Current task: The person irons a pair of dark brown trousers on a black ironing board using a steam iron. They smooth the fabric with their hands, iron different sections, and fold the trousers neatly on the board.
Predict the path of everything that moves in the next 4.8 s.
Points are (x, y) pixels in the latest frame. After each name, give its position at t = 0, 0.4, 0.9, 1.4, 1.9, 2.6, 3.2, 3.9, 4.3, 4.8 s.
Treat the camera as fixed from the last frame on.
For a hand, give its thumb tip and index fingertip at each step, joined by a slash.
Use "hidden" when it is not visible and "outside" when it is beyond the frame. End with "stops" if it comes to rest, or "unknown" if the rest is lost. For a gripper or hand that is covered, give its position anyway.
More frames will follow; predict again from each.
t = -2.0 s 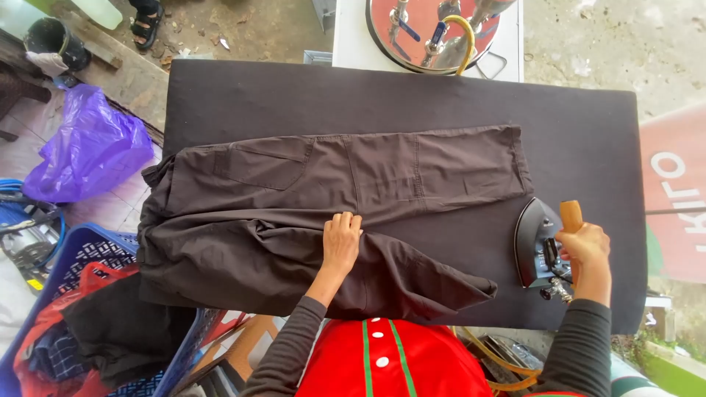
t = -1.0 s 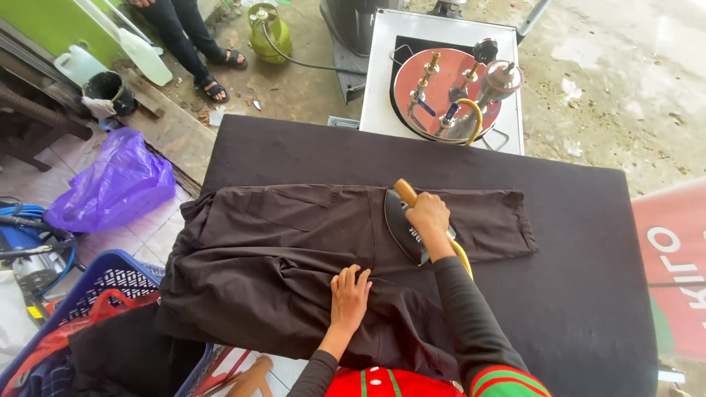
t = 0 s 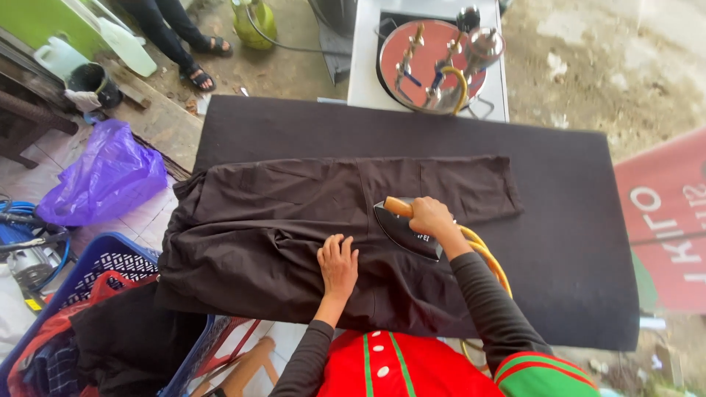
black steam iron with wooden handle: (410, 226) (415, 241) (428, 228) (383, 187) (477, 186) (475, 187) (460, 228) (557, 232) stops
dark brown trousers: (329, 228) (329, 228) (329, 228) (329, 228) (329, 228) (329, 228) (329, 228) (329, 228) (337, 229) (312, 205)
left hand: (356, 249)/(350, 238) (353, 250)/(347, 239) (352, 250)/(345, 239) (351, 251)/(346, 242) (350, 250)/(345, 242) (351, 250)/(347, 241) (352, 250)/(348, 241) (350, 244)/(347, 237) (347, 228)/(343, 234) (335, 98)/(334, 107)
right hand: (417, 221)/(417, 218) (426, 252)/(424, 249) (438, 221)/(436, 215) (388, 175)/(390, 171) (487, 176)/(495, 172) (488, 175)/(491, 173) (469, 222)/(468, 220) (577, 230)/(588, 219) (467, 221)/(467, 225) (412, 303)/(426, 279)

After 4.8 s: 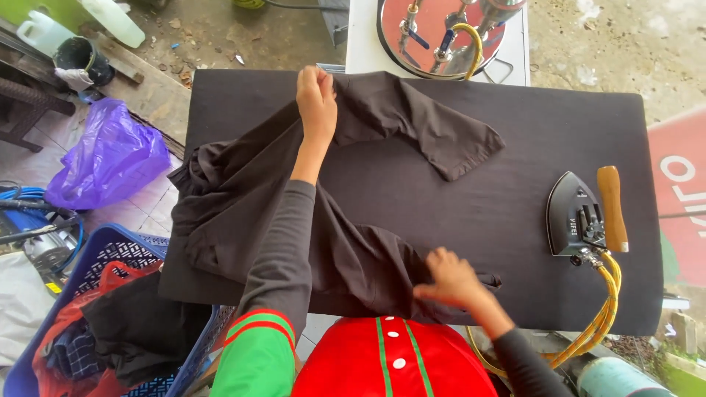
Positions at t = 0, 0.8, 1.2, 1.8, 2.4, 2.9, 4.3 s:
dark brown trousers: (309, 193) (393, 177) (396, 180) (399, 177) (398, 175) (397, 175) (392, 176)
left hand: (325, 76)/(324, 86) (319, 161)/(311, 144) (303, 209)/(290, 220) (282, 208)/(280, 219) (273, 206)/(273, 210) (303, 253)/(299, 247) (376, 148)/(381, 142)
right hand: (416, 293)/(431, 267) (557, 155)/(556, 138) (429, 143)/(431, 138) (437, 154)/(437, 153) (413, 169)/(424, 145) (431, 237)/(433, 227) (516, 161)/(511, 155)

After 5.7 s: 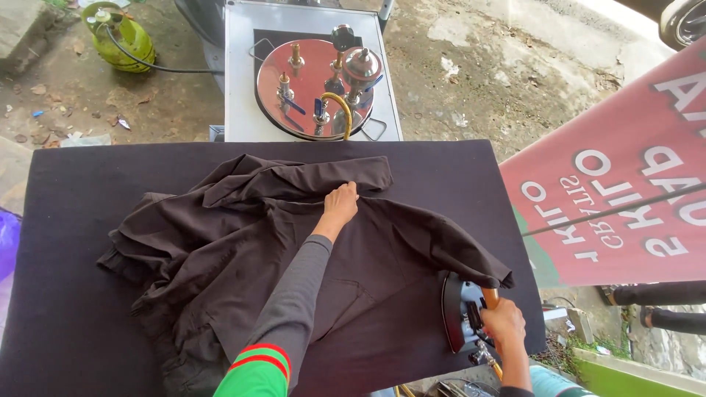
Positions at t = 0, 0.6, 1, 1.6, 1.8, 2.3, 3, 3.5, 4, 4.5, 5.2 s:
black steam iron with wooden handle: (469, 312) (412, 327) (361, 264) (371, 227) (366, 236) (311, 236) (236, 295) (251, 283) (287, 254) (342, 225) (287, 306)
dark brown trousers: (289, 243) (291, 240) (273, 242) (280, 239) (280, 239) (278, 240) (277, 237) (287, 233) (284, 232) (276, 238) (284, 236)
left hand: (356, 195)/(352, 195) (352, 199)/(349, 196) (322, 215)/(316, 205) (292, 251)/(293, 238) (261, 286)/(246, 262) (175, 298)/(163, 305) (133, 310)/(141, 313) (154, 316)/(148, 320) (156, 316)/(150, 320) (149, 335)/(160, 340) (187, 352)/(188, 346)
right hand: (488, 314)/(487, 314) (440, 340)/(437, 332) (377, 255)/(374, 250) (383, 217)/(384, 212) (374, 229)/(373, 221) (317, 225)/(319, 219) (224, 302)/(226, 294) (243, 289)/(242, 284) (287, 247)/(286, 239) (351, 218)/(354, 210) (287, 310)/(287, 302)

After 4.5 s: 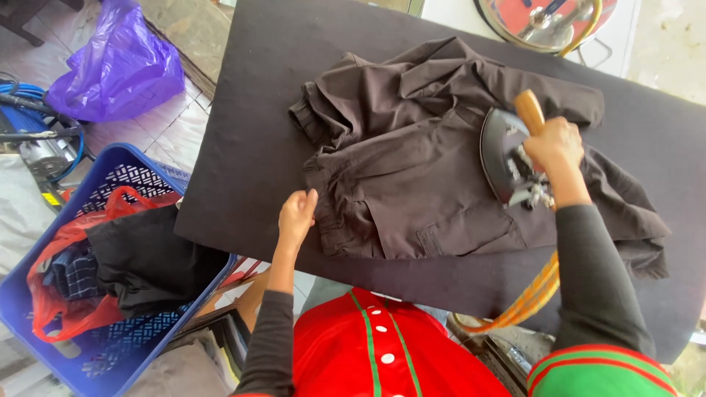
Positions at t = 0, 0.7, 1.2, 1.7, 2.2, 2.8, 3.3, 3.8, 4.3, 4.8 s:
black steam iron with wooden handle: (513, 156) (427, 213) (441, 237) (504, 243) (472, 245) (454, 161) (450, 161) (452, 179) (454, 221) (538, 288)
dark brown trousers: (443, 143) (438, 145) (442, 147) (421, 153) (415, 154) (414, 148) (405, 151) (405, 151) (418, 151) (421, 147)
left hand: (314, 189)/(313, 197) (327, 216)/(326, 212) (349, 204)/(341, 195) (265, 192)/(255, 183) (435, 148)/(437, 133) (407, 120)/(410, 115) (279, 200)/(239, 185) (261, 234)/(237, 232) (328, 223)/(334, 220) (291, 181)/(311, 169)
right hand: (542, 151)/(544, 143) (438, 217)/(435, 210) (454, 242)/(452, 233) (529, 249)/(525, 233) (492, 253)/(489, 242) (470, 154)/(467, 150) (473, 154)/(470, 150) (471, 177)/(470, 170) (477, 224)/(474, 218) (568, 301)/(559, 278)

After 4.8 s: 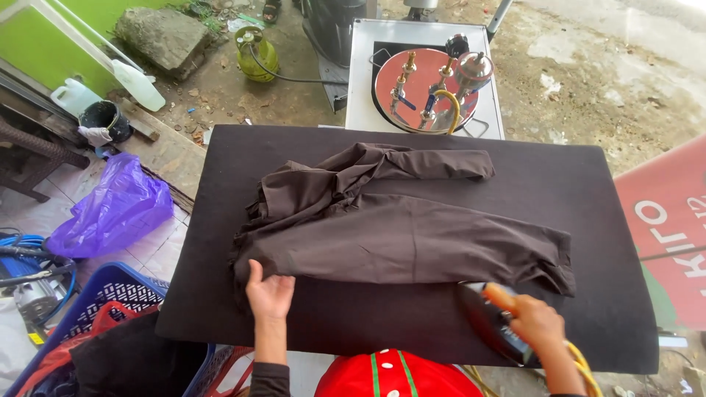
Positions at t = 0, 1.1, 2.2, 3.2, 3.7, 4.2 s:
black steam iron with wooden handle: (499, 320) (552, 285) (551, 280) (388, 259) (377, 227) (376, 260)
dark brown trousers: (359, 215) (329, 221) (334, 230) (326, 231) stops
left hand: (253, 259)/(270, 247) (183, 281)/(197, 272) (214, 289)/(214, 288) stops
right hand: (521, 323)/(510, 305) (462, 261)/(478, 260) (562, 268)/(575, 270) (388, 248)/(389, 243) (376, 210)/(380, 208) (376, 250)/(379, 247)

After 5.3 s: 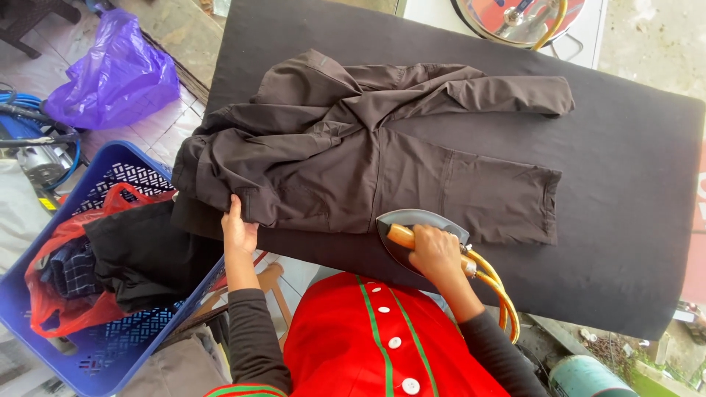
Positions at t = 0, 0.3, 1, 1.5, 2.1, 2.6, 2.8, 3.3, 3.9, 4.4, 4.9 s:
black steam iron with wooden handle: (421, 241) (427, 252) (483, 199) (537, 203) (528, 217) (542, 249) (564, 245) (616, 229) stops
dark brown trousers: (359, 149) (357, 148) (358, 151) (360, 153) (358, 152) (357, 148) (357, 150) (358, 151) (346, 159) (374, 176) (396, 182)
left hand: (235, 192)/(235, 194) (234, 192)/(235, 193) (235, 193)/(233, 195) (235, 193)/(235, 195) (235, 193)/(233, 193) (235, 192)/(233, 192) (236, 194)/(233, 193) (215, 206)/(231, 197) (264, 217)/(264, 220) (226, 191)/(226, 187) (310, 165)/(306, 171)
right hand: (416, 252)/(419, 243) (430, 256)/(429, 247) (500, 185)/(500, 181) (558, 188)/(561, 182) (544, 202)/(549, 197) (560, 243)/(558, 237) (588, 238)/(586, 232) (630, 215)/(662, 180) (494, 199)/(490, 196) (448, 176)/(450, 169) (452, 181)/(454, 181)

